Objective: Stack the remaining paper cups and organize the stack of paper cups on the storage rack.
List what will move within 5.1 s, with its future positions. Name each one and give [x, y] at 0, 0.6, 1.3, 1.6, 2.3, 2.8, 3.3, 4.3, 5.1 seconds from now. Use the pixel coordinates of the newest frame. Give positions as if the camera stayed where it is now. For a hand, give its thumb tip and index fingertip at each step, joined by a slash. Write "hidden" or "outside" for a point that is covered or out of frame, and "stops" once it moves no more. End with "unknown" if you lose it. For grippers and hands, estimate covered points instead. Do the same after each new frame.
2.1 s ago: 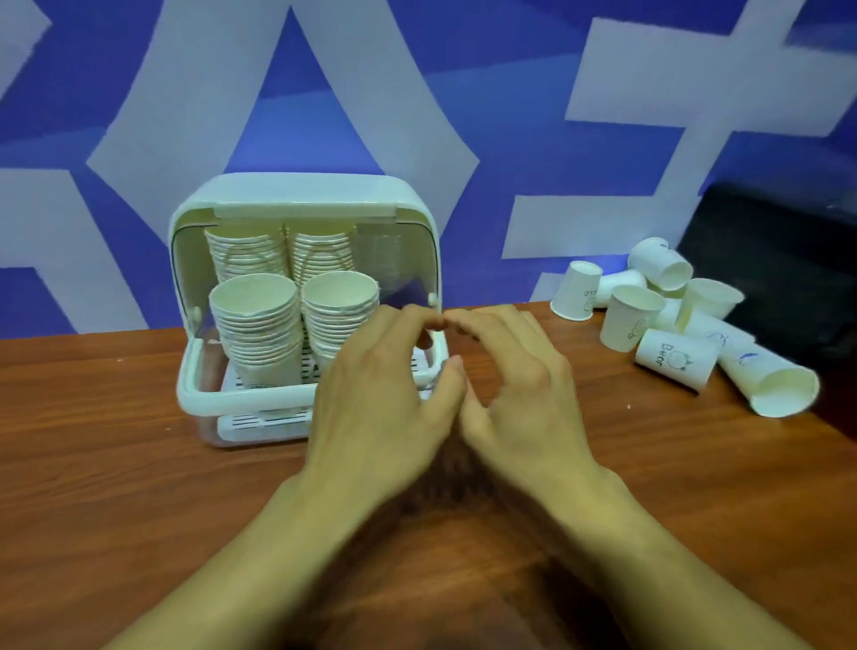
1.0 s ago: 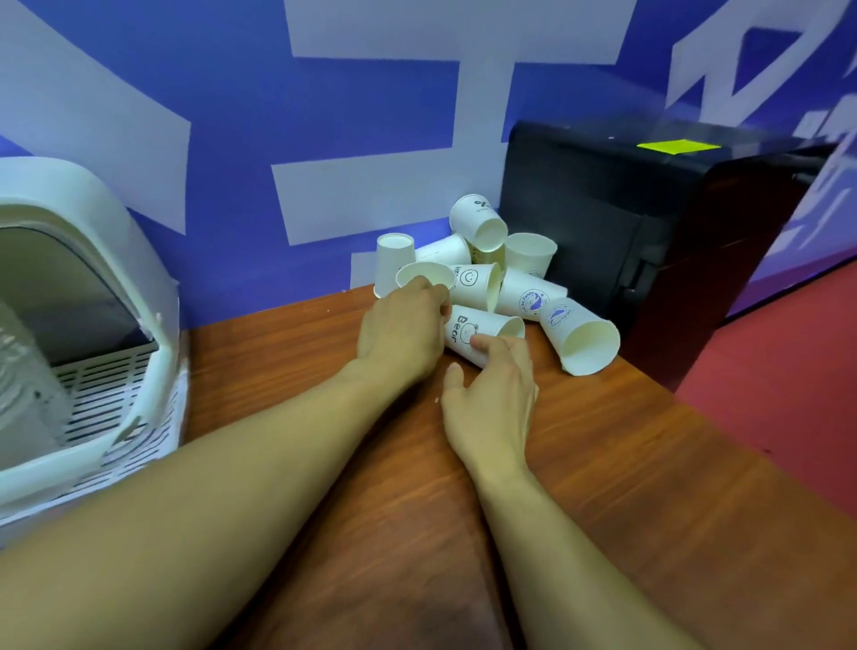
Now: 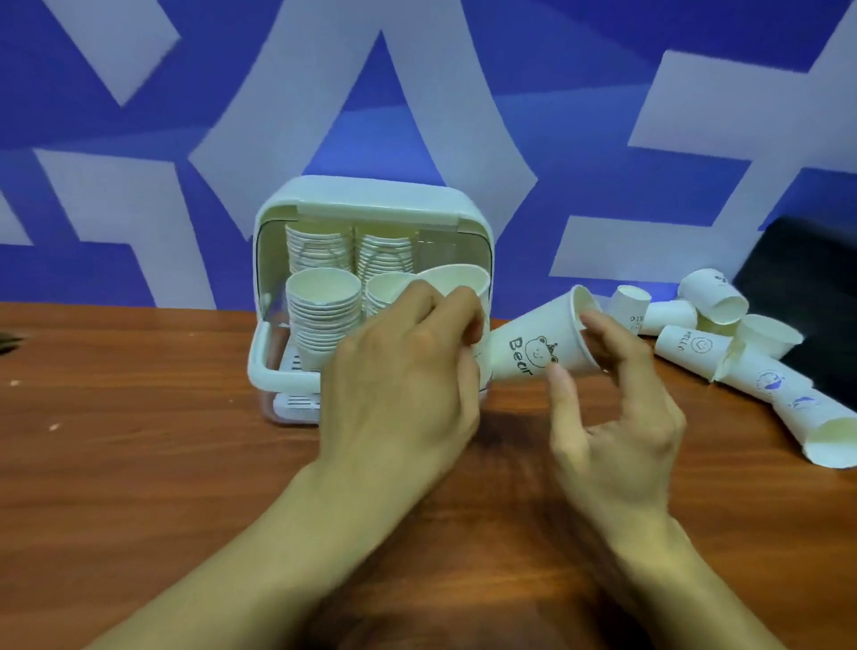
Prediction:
white paper cup with rabbit drawing: [458, 302] [255, 182] [300, 221] [321, 258] [316, 273] [296, 271] hidden hidden hidden
white paper cup with Bear print: [542, 340] [358, 220] [379, 267] [381, 266] [375, 267] [355, 267] hidden hidden hidden
left hand: [465, 350]/[470, 337] [279, 203]/[287, 166] [306, 231]/[318, 218] [338, 273]/[348, 269] [343, 299]/[343, 290] [298, 314]/[315, 297] [393, 309]/[387, 275] unknown
right hand: [558, 366]/[586, 317] [408, 260]/[400, 207] [375, 308]/[361, 286] [374, 308]/[363, 286] [379, 321]/[363, 287] [366, 325]/[354, 288] [412, 308]/[399, 267] unknown

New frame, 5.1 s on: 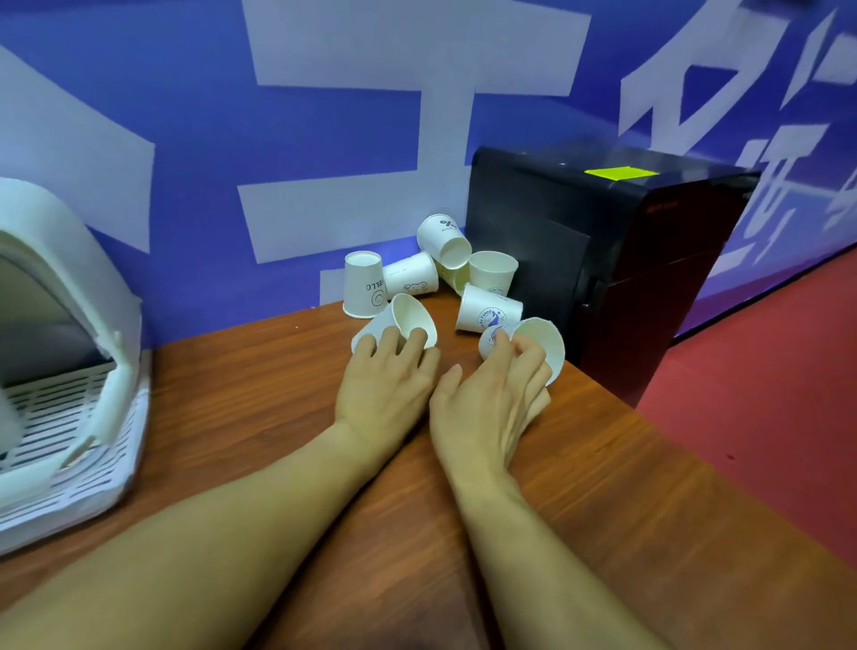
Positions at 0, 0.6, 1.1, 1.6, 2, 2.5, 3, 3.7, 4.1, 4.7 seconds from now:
white paper cup with HELLO smiley: hidden [150, 368] outside outside outside outside outside outside hidden hidden
white paper cup with blue logo: hidden [205, 328] hidden outside outside outside outside outside hidden hidden

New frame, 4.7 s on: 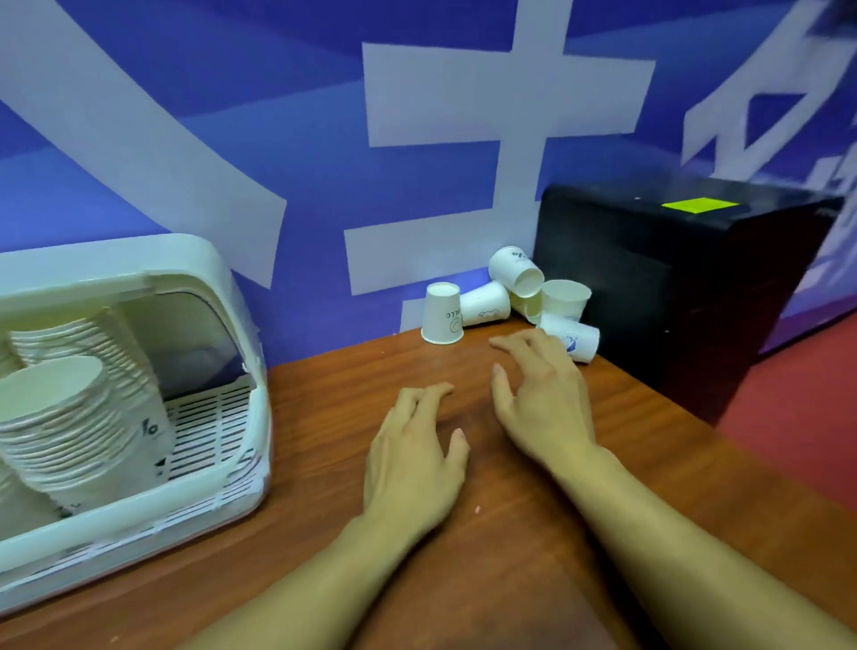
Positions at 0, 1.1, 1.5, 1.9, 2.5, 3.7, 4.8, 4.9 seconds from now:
second white paper cup with blue logo: [570, 338] [518, 344] [515, 339] [510, 341] [436, 399] outside outside outside
white paper cup with small dark print: [564, 300] [558, 305] [557, 300] [564, 307] [515, 365] [60, 359] [72, 375] [70, 375]
left hand: [463, 431]/[458, 382] [497, 322]/[502, 316] [495, 319]/[501, 314] [491, 321]/[498, 319] [440, 422]/[443, 412] outside outside outside
right hand: [499, 366]/[494, 339] [553, 333]/[555, 312] [548, 324]/[548, 317] [557, 325]/[556, 321] [510, 409]/[500, 400] outside outside outside

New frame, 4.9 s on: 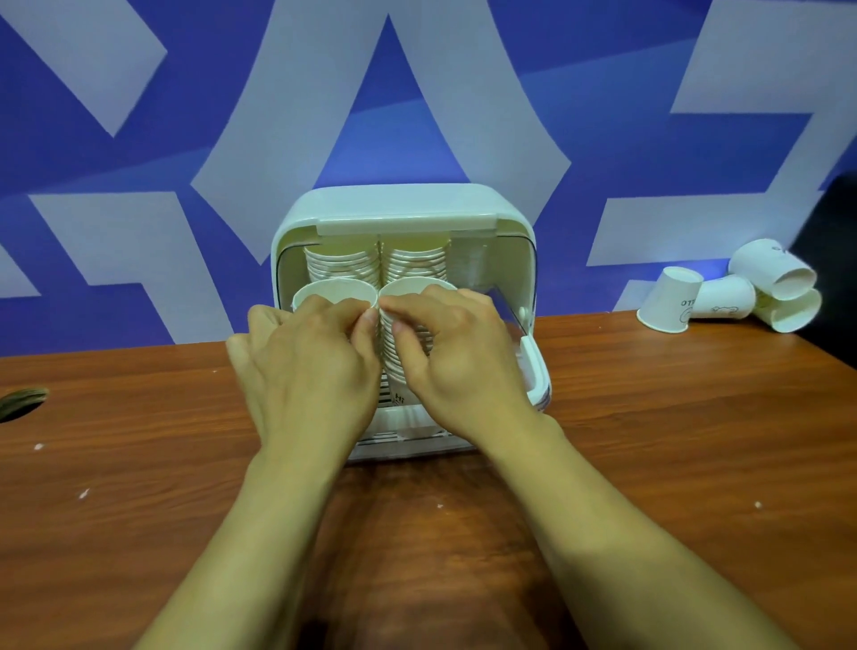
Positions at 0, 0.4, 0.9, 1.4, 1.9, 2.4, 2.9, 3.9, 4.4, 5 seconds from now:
second white paper cup with HELLO smiley: [669, 299] [669, 299] [669, 299] [679, 296] [664, 294] [669, 305] [678, 290] [553, 259] [275, 249] [320, 257]
white paper cup with percent sign: [773, 268] [773, 268] [773, 268] [773, 268] [773, 268] [765, 269] [772, 253] [633, 263] [435, 228] [411, 291]
left hand: [365, 299]/[367, 310] [396, 296]/[385, 267] [758, 349]/[759, 310] [717, 315]/[702, 278] [698, 306]/[673, 294] [696, 318]/[664, 293] [706, 303]/[669, 301] [612, 263]/[594, 275] [262, 218]/[263, 218] [322, 250]/[322, 256]
right hand: [399, 318]/[383, 300] [425, 293]/[412, 246] [767, 323]/[753, 298] [774, 380]/[794, 342] [769, 380]/[780, 347] [789, 289]/[819, 276] [761, 268]/[809, 265] [714, 240]/[732, 198] [452, 216]/[449, 226] [404, 313]/[420, 331]

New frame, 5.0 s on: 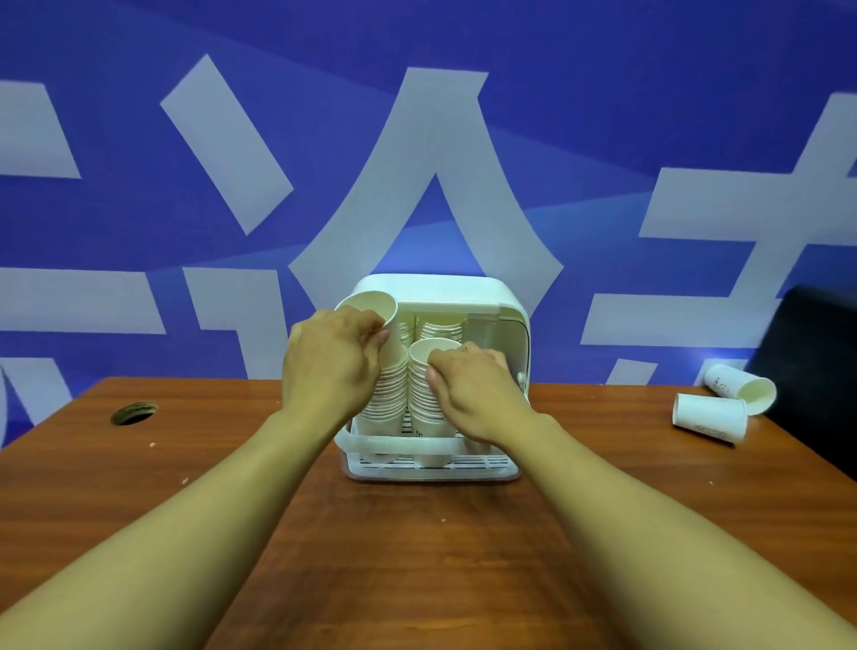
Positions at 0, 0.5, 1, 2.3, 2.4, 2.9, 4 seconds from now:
second white paper cup with HELLO smiley: [374, 326] [384, 352] hidden hidden hidden hidden hidden
second white paper cup with rabbit drawing: [710, 417] [710, 417] [710, 417] [690, 387] [680, 378] [675, 371] [576, 355]
white paper cup with dark lettering: [739, 387] [739, 387] [739, 387] [739, 387] [739, 387] [732, 375] [645, 337]
left hand: [380, 324]/[379, 327] [401, 379]/[391, 375] [441, 412]/[437, 349] [707, 400]/[664, 381] [702, 392]/[654, 366] [683, 389]/[667, 388] [602, 381]/[597, 388]
right hand: [427, 368]/[437, 382] [417, 399]/[428, 365] [452, 403]/[465, 344] [742, 450]/[769, 425] [742, 441]/[767, 418] [720, 370]/[729, 376] [628, 375]/[636, 348]

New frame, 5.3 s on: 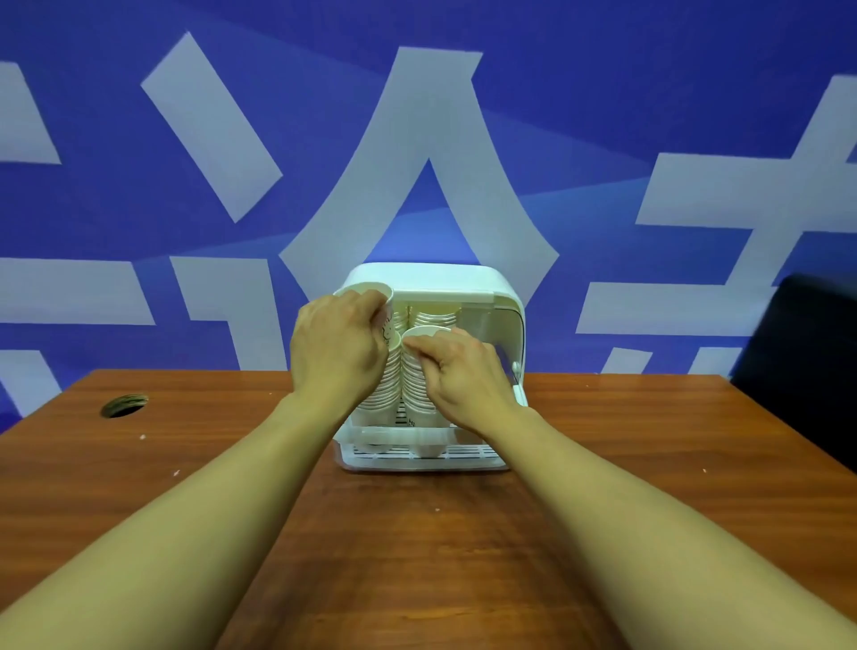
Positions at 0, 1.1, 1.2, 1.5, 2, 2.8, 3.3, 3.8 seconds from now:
second white paper cup with rabbit drawing: [371, 306] [390, 338] [391, 341] hidden hidden hidden hidden hidden
white paper cup with dark lettering: [426, 338] [457, 334] [457, 335] hidden hidden hidden hidden hidden
stack of nested paper cups: [380, 383] [390, 364] [392, 366] [397, 365] [399, 364] [408, 361] [474, 364] [490, 363]
second stack of nested paper cups: [422, 379] [448, 362] [448, 362] [465, 356] [464, 350] [467, 326] stops
left hand: [375, 305]/[376, 313] [423, 389]/[364, 323] [424, 392]/[366, 325] [428, 392]/[365, 320] [430, 392]/[368, 324] [438, 387]/[381, 338] [470, 407]/[443, 346] [479, 429]/[468, 359]
right hand: [420, 351]/[401, 342] [420, 390]/[453, 322] [421, 392]/[458, 323] [450, 383]/[484, 323] [455, 359]/[494, 309] [429, 404]/[442, 347] [454, 398]/[493, 348] [462, 389]/[516, 351]

